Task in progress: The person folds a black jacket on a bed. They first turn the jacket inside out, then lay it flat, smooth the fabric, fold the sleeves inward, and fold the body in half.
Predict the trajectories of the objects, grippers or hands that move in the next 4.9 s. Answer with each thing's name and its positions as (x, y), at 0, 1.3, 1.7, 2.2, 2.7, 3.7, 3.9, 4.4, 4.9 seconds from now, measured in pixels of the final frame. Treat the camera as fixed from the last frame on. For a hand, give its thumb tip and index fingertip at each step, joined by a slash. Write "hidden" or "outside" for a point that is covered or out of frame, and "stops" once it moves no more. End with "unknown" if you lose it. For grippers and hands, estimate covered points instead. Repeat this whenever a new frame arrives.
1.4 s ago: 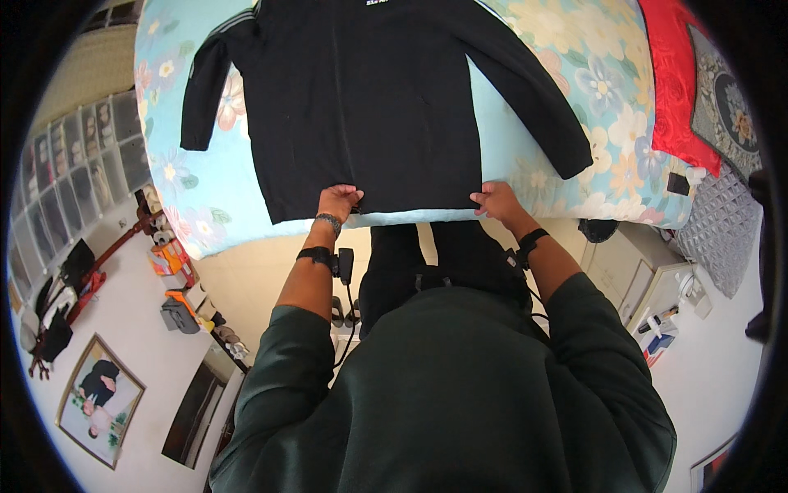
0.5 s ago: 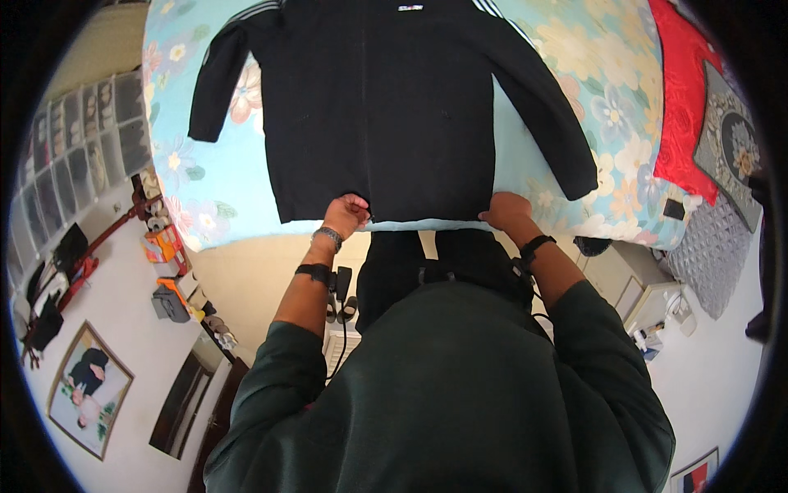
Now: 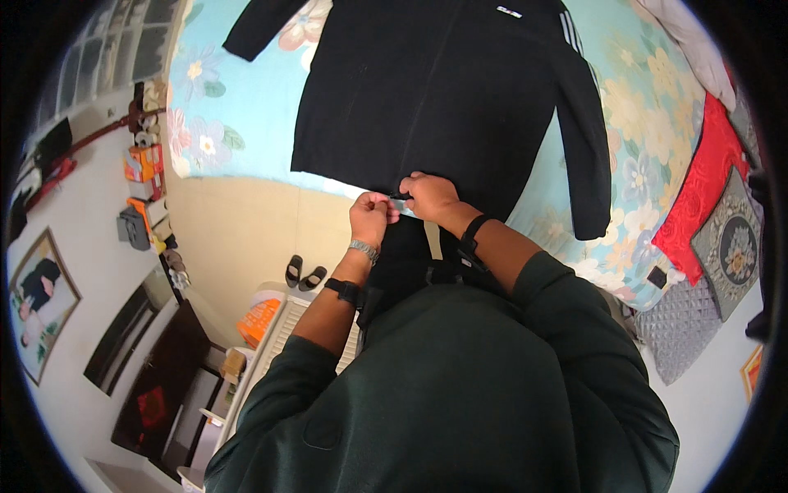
left hand: (386, 202)/(386, 198) (400, 196)/(400, 192) (398, 196)/(397, 193) (397, 199)/(397, 195) (394, 182)/(391, 188) (402, 183)/(399, 190) stops
right hand: (411, 204)/(405, 188) (409, 196)/(410, 193) (406, 199)/(408, 193) (405, 197)/(405, 196) (419, 198)/(423, 198) stops

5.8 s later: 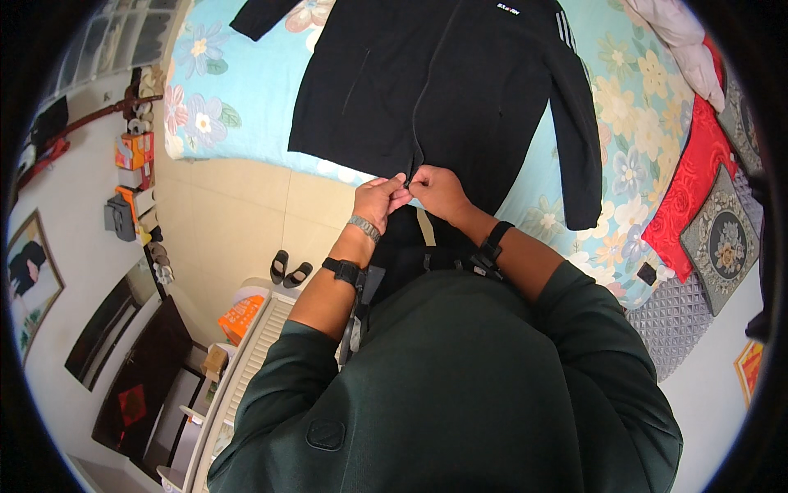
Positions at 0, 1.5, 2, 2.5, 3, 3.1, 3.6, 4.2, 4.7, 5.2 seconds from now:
black jacket with white stripes: (432, 69) (432, 70) (431, 70) (431, 70) (432, 62) (435, 62) (442, 65) stops
left hand: (401, 175)/(398, 180) (395, 176)/(392, 182) (398, 171)/(396, 180) (401, 180)/(397, 189) (407, 183)/(395, 194) (408, 182)/(396, 193) (404, 184)/(402, 190) (401, 190)/(398, 193) (400, 189)/(397, 194) (369, 160)/(361, 178)
right hand: (411, 185)/(414, 187) (408, 177)/(409, 178) (413, 172)/(413, 171) (411, 174)/(416, 174) (404, 176)/(410, 165) (409, 176)/(413, 162) (430, 114)/(434, 102) (489, 2)/outside outside (575, 15)/(589, 24)

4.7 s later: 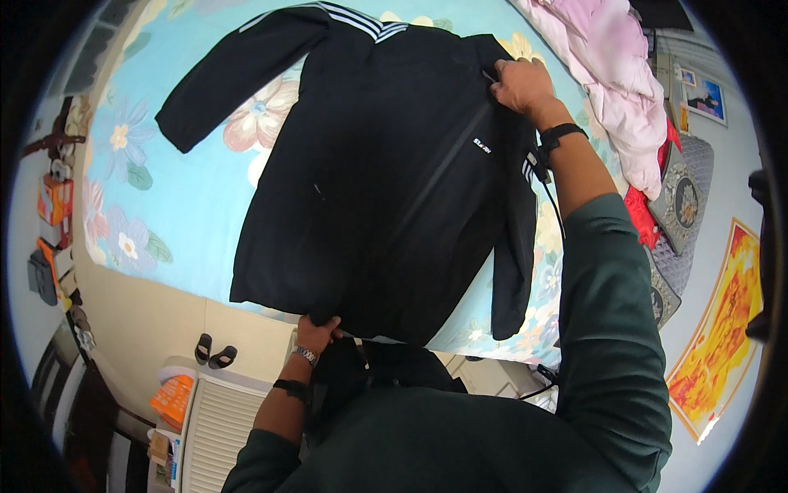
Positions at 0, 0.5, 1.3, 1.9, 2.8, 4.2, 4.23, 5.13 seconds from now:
left hand: (339, 318)/(335, 321) (317, 313)/(309, 330) outside (396, 20)/(391, 10) (441, 152)/(460, 129) (447, 152)/(463, 127) (447, 152)/(463, 127) (440, 139)/(459, 114)
right hand: (496, 85)/(502, 75) (539, 136)/(548, 142) (549, 218)/(559, 207) (527, 125)/(532, 127) (507, 117)/(505, 116) (477, 58)/(490, 42) (479, 57)/(493, 42) (552, 169)/(573, 171)

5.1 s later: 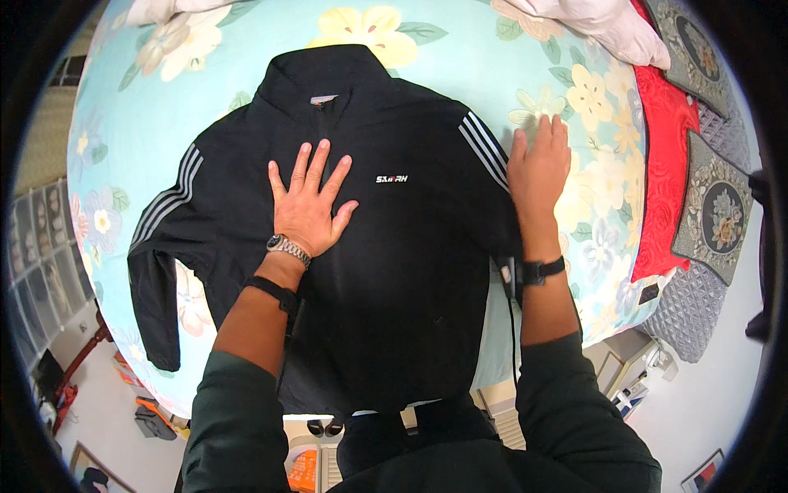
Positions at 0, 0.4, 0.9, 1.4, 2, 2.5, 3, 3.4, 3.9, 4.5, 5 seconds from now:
black jacket with white stripes: (345, 256) (340, 250) (332, 248) (331, 252) (349, 256) (369, 245) (360, 239) (354, 236) stops
left hand: (351, 200)/(349, 158) (346, 194)/(343, 150) (394, 301)/(380, 267) (406, 323)/(396, 294) (260, 391)/(252, 389) (281, 390)/(281, 398) (297, 390)/(305, 394) (292, 386)/(300, 389) (303, 383)/(312, 389) (299, 393)/(301, 394) (258, 390)/(277, 383)
right hand: (512, 131)/(542, 113) (465, 194)/(476, 163) (410, 316)/(419, 279) (440, 342)/(444, 319) (476, 349)/(482, 338) (472, 360)/(483, 347) (371, 411)/(365, 400) (365, 405)/(364, 389) (366, 405)/(364, 389) (369, 389)/(361, 386) (353, 376)/(367, 371)

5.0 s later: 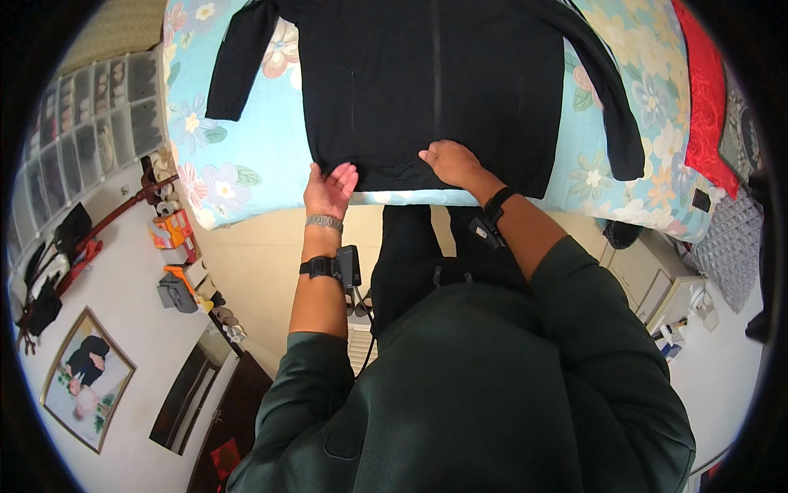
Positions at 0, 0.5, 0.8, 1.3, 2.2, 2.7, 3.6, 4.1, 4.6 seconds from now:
left hand: (311, 164)/(332, 165) (322, 155)/(339, 164) (323, 173)/(332, 178) (324, 179)/(335, 181) (319, 184)/(313, 180) (435, 191)/(448, 170) (319, 179)/(295, 189) (319, 180)/(313, 183) (450, 195)/(455, 178)
right hand: (419, 151)/(432, 158) (422, 163)/(430, 160) (438, 172)/(433, 168) (444, 178)/(439, 173) (494, 210)/(492, 204) (532, 189)/(539, 200) (533, 182)/(537, 189) (535, 191)/(545, 199) (517, 200)/(520, 185)

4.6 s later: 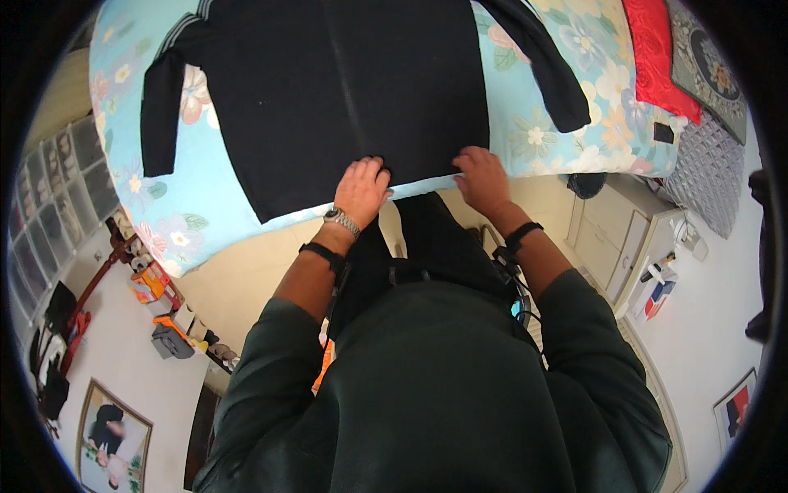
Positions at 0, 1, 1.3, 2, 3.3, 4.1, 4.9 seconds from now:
left hand: (387, 190)/(388, 172) (373, 144)/(361, 150) (372, 147)/(358, 150) (325, 211)/(317, 206) (271, 211)/(273, 221) (252, 200)/(242, 193) (132, 210)/(135, 202)
right hand: (458, 178)/(457, 162) (449, 119)/(456, 121) (454, 129)/(460, 129) (467, 189)/(459, 174) (478, 147)/(488, 149) (474, 142)/(483, 131) (353, 125)/(348, 93)

